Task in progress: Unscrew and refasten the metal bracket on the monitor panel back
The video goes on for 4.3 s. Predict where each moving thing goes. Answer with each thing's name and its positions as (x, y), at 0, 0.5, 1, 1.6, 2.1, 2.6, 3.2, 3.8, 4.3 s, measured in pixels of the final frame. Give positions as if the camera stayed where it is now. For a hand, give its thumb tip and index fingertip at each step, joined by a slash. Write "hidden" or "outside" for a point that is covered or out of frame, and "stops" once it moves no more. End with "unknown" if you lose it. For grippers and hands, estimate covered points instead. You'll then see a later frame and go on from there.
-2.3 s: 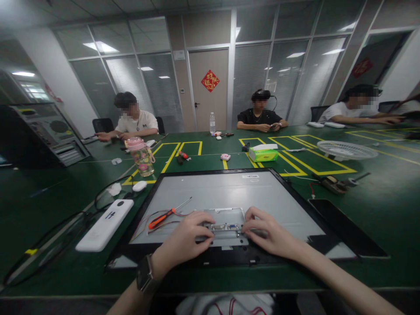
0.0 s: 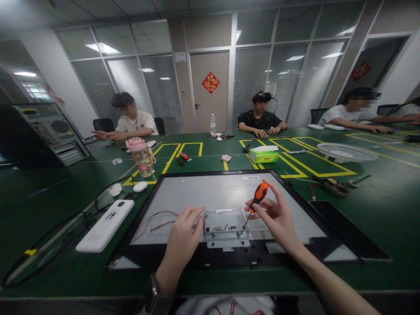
orange and black screwdriver: (256, 201) (253, 204) (248, 213) (248, 209) (246, 210) (246, 208) (251, 212) stops
left hand: (200, 218)/(207, 210) (201, 218)/(207, 213) (202, 219)/(209, 214) (208, 211)/(214, 209) (203, 213)/(211, 215) stops
right hand: (256, 205)/(263, 180) (252, 208)/(259, 185) (244, 220)/(251, 198) (249, 207)/(242, 195) (254, 199)/(242, 194) (253, 196)/(243, 188) (253, 198)/(249, 196) (260, 196)/(248, 186) (258, 198)/(249, 192)

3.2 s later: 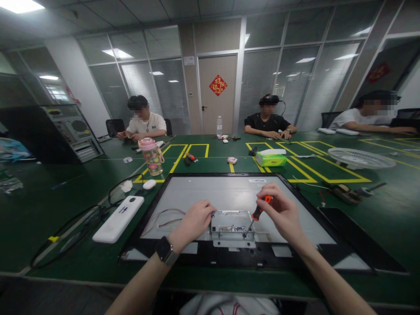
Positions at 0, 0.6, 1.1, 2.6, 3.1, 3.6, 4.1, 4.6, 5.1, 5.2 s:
right hand: (260, 199)/(257, 197) (268, 197)/(256, 188) (266, 199)/(256, 194) (266, 198)/(255, 187) (264, 206)/(261, 204) (266, 203)/(264, 205) (264, 203)/(259, 199) (263, 201)/(258, 198) (264, 199)/(255, 194) (266, 198)/(255, 194)

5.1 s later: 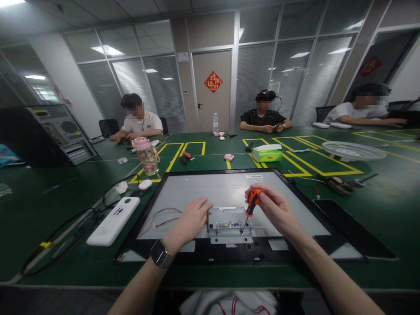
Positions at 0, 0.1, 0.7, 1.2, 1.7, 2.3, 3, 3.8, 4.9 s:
right hand: (259, 194)/(251, 190) (261, 194)/(251, 190) (260, 199)/(254, 195) (261, 197)/(255, 193) (258, 198)/(254, 192) (260, 196)/(255, 191) (259, 198)/(255, 193) (260, 195)/(256, 190) (266, 195)/(260, 199)

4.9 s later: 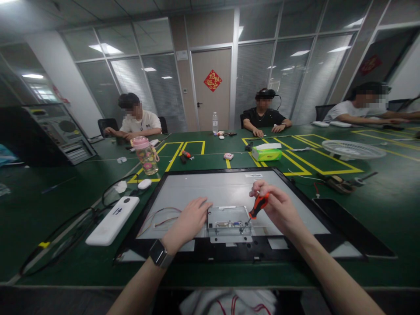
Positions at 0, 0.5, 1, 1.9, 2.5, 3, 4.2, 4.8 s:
orange and black screwdriver: (257, 208) (256, 208) (255, 208) (253, 205) (256, 207) (255, 207) (241, 204) (248, 205)
right hand: (266, 194)/(260, 198) (263, 198)/(260, 197) (263, 197)/(258, 197) (259, 195)/(253, 188) (258, 196)/(254, 191) (259, 196)/(254, 192) (244, 192)/(235, 194) (247, 194)/(243, 188)

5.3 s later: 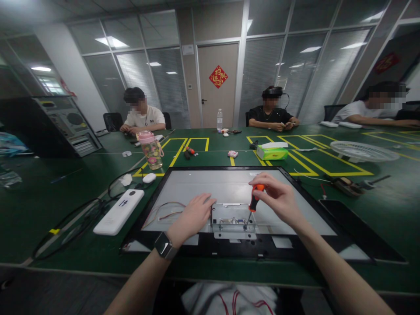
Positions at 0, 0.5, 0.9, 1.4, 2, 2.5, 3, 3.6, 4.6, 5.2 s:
orange and black screwdriver: (254, 202) (254, 202) (254, 200) (253, 201) (253, 201) (248, 196) (239, 200) (227, 205) (231, 204) (231, 202)
right hand: (254, 190)/(250, 186) (258, 188)/(249, 184) (259, 187)/(248, 182) (260, 187)/(247, 183) (251, 193)/(246, 184) (252, 184)/(254, 175) (243, 191)/(245, 182) (225, 203)/(219, 192) (235, 191)/(228, 189) (240, 190)/(228, 186)

